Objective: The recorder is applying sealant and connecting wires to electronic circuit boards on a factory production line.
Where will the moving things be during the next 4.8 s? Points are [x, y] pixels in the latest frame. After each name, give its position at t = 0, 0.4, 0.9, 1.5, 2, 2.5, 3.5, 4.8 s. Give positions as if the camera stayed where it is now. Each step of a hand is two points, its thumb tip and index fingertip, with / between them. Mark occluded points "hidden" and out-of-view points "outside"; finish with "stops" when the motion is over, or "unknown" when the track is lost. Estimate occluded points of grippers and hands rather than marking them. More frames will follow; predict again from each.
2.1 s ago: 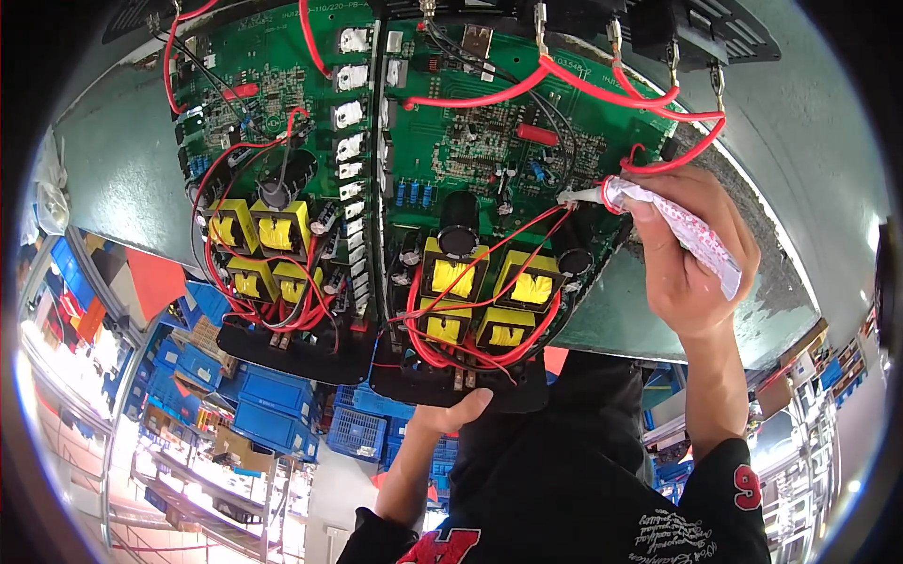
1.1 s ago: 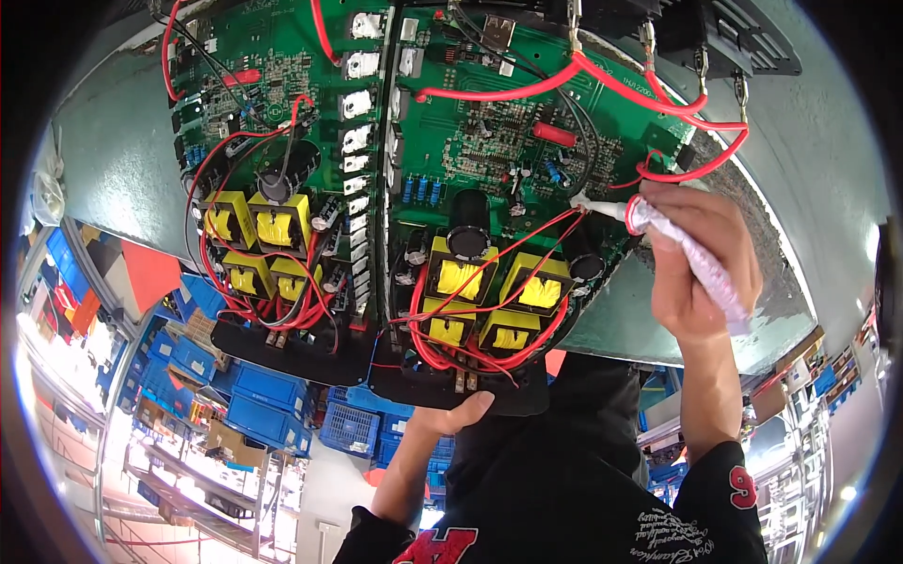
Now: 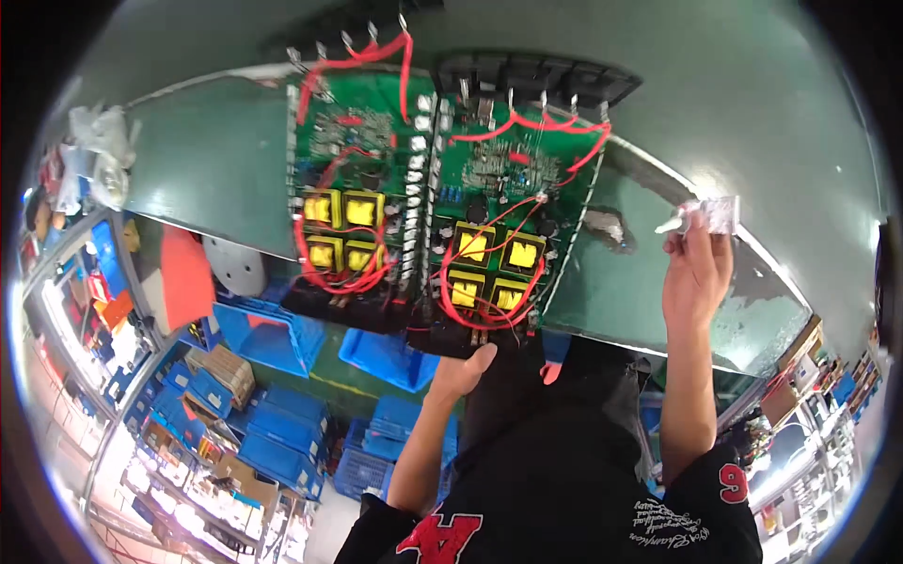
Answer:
white sealant tube: [705, 216] [710, 301] [723, 316] stops
green circuit board with four yellow transformers: [508, 211] [499, 190] [491, 186] [428, 144] [434, 156] hidden hidden hidden
green circuit board with four yellow transformers: hidden hidden hidden hidden hidden [725, 453] [723, 471] [770, 441]
left hand: [497, 348]/[489, 313] [485, 291]/[492, 279] [492, 289]/[491, 272] [422, 239]/[434, 234] [416, 239]/[426, 233] [647, 270]/[639, 268] [698, 296]/[682, 297] [752, 298]/[742, 308]
right hand: [707, 219]/[701, 208] [699, 280]/[704, 290] [552, 206]/[541, 202] [664, 303]/[666, 288] [627, 490]/[634, 485] [704, 471]/[705, 458] [703, 484]/[705, 478] [730, 490]/[736, 477]

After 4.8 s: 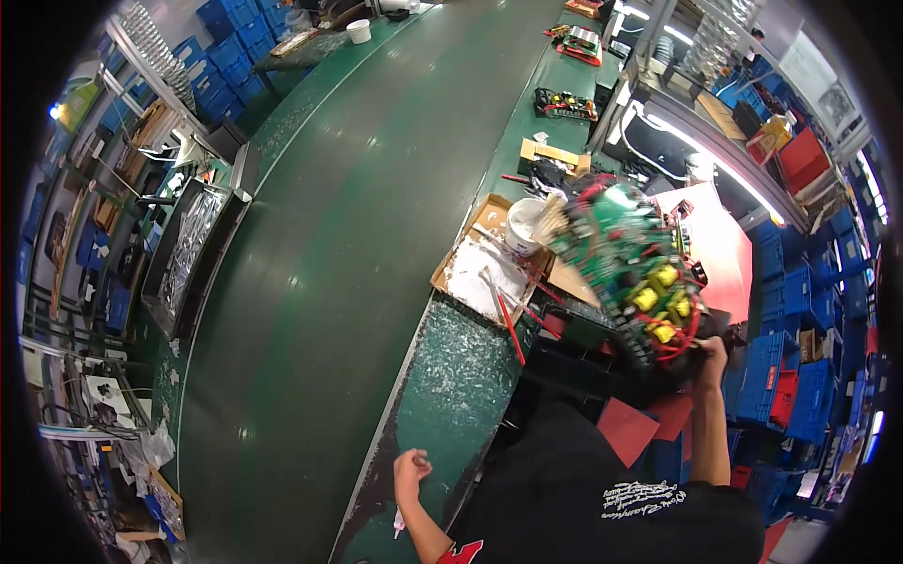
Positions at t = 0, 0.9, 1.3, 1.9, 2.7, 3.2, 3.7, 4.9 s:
green circuit board with four yellow transformers: [632, 275] [433, 391] [432, 384] [438, 391] [421, 418] stops
green circuit board with copper coil: [566, 104] [566, 104] [566, 104] [566, 104] [566, 104] [566, 104] [564, 104] [569, 127]
left hand: [415, 450]/[426, 458] [371, 450]/[371, 445] [368, 449]/[363, 448] [378, 442]/[373, 442] [370, 440]/[363, 437] [359, 472]/[352, 477] [405, 458]/[406, 475] [403, 429]/[406, 445]
right hand: [704, 341]/[687, 330] [499, 364]/[495, 362] [497, 360]/[496, 356] [496, 387]/[506, 392] [502, 412]/[509, 412] [531, 166]/[531, 172] [534, 110]/[557, 105] [566, 128]/[573, 136]

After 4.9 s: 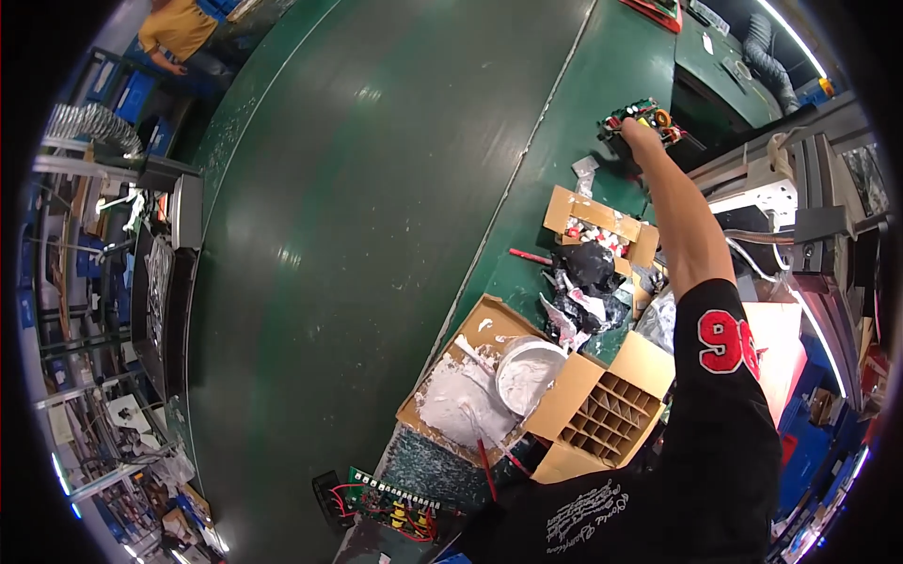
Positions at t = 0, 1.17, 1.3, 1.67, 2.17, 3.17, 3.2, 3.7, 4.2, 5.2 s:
green circuit board with copper coil: [639, 124] [345, 532] outside outside outside outside outside outside outside outside
left hand: [380, 516]/[383, 525] [348, 459]/[382, 455] [297, 530]/[274, 528] outside/[276, 555] outside outside/[313, 542] outside/[315, 548] outside outside [306, 538]/[377, 514]
right hand: [633, 120]/[640, 129] outside/[342, 552] outside outside outside outside/[312, 554] outside/[309, 556] outside/[270, 557] outside/[254, 559] outside/[299, 540]

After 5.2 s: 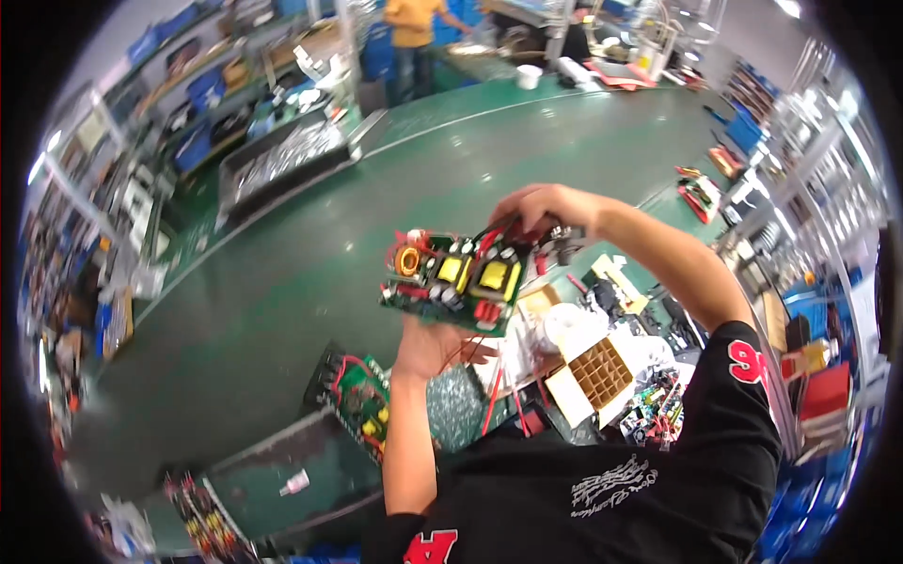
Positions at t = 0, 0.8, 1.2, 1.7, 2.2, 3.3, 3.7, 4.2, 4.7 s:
green circuit board with four yellow transformers: [364, 405] [364, 405] [364, 405] [364, 405] [364, 405] [378, 422] [380, 439] [373, 438] [378, 431]
green circuit board with copper coil: [456, 275] [651, 205] [652, 252] [650, 247] [642, 254] stops
right hand: [535, 226]/[505, 227] [660, 204]/[653, 210] [644, 253]/[651, 265] [634, 245]/[637, 254] [570, 261]/[561, 274] [436, 434]/[440, 439] [436, 466]/[437, 463] [463, 445]/[463, 449] [486, 453]/[484, 454]

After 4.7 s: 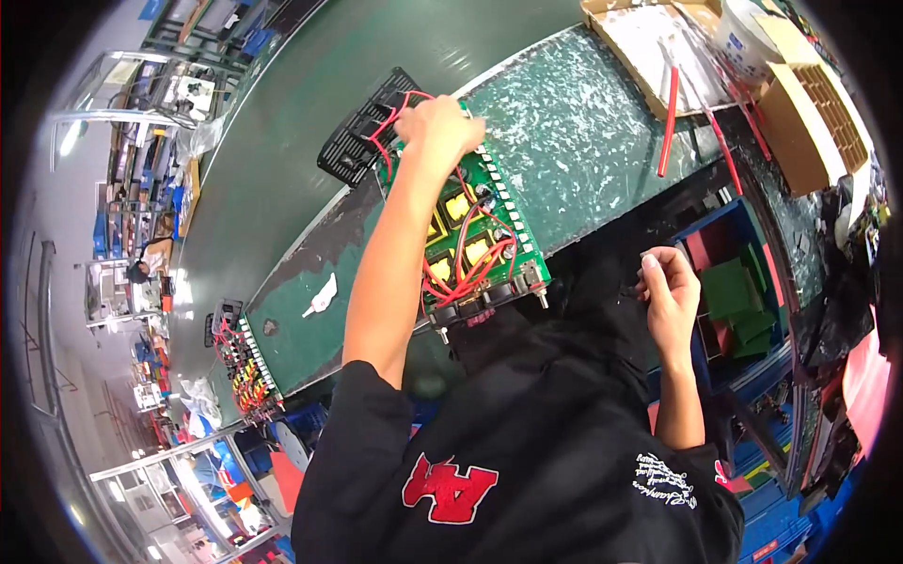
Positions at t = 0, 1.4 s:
green circuit board with four yellow transformers: [466, 219] [447, 208]
red-handled brush: [669, 116] [706, 47]
left hand: [479, 120]/[448, 124] [491, 274]/[475, 276]
right hand: [651, 254]/[647, 257] [717, 45]/[725, 48]

